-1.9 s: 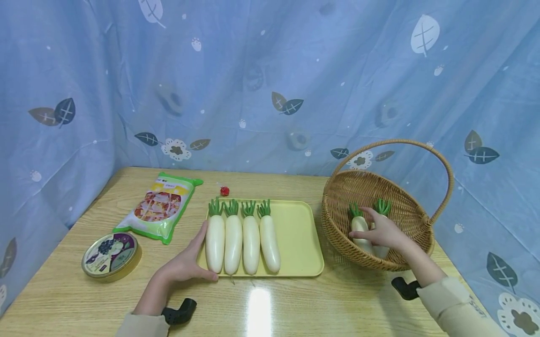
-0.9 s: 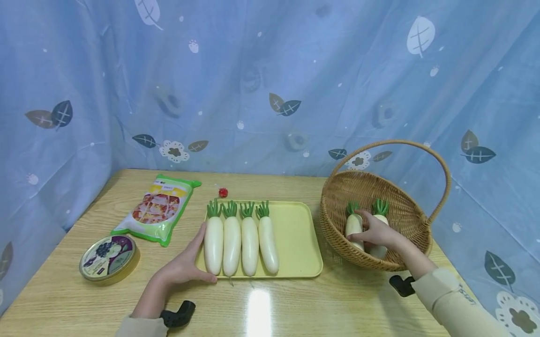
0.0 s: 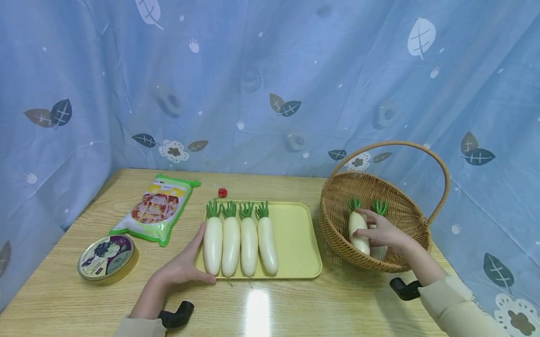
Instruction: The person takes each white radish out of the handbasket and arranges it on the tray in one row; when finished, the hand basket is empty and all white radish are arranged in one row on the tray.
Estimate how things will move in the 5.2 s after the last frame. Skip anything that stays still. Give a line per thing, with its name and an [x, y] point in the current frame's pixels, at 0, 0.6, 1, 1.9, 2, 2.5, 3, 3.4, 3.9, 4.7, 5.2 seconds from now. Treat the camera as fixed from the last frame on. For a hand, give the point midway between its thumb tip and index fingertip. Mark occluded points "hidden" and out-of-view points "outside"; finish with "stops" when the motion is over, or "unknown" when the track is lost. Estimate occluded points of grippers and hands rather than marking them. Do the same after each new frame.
white radish with green top: [359, 231] [365, 220] [366, 219] [343, 242] [338, 243] [310, 248] [292, 247] [287, 245] [284, 246] stops
right hand: [357, 222] [368, 206] [369, 204] [343, 228] [338, 230] [308, 236] [289, 237] [285, 235] [281, 237] stops

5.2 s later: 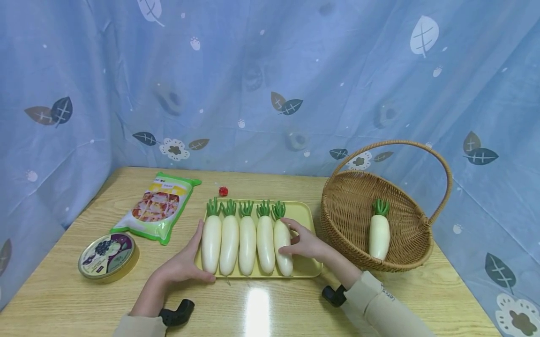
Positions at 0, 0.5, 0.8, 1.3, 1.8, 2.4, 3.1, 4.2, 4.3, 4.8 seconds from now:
right hand: [281, 236] [285, 233] [286, 235] [293, 236] [308, 232] [337, 221] [359, 217] [377, 214] [378, 214] [378, 220]

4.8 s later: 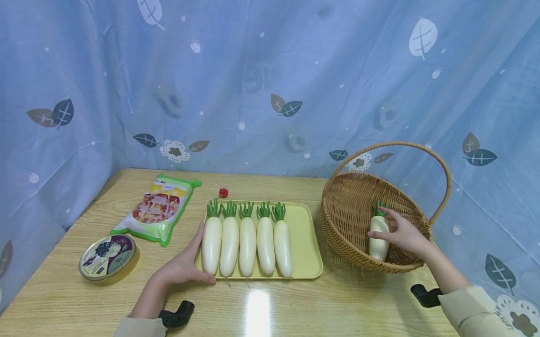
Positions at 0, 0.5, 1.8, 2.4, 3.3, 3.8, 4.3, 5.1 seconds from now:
white radish with green top: [379, 235] [379, 235] [379, 230] [384, 223] [369, 237] [355, 243] [330, 248] [309, 250]
right hand: [378, 221] [375, 227] [376, 224] [382, 213] [366, 227] [350, 235] [325, 239] [303, 243]

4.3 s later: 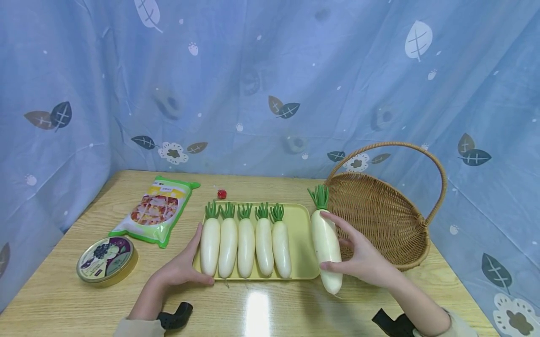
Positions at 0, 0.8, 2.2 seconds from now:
white radish with green top: [327, 248] [305, 251] hidden
right hand: [323, 240] [301, 244] unknown

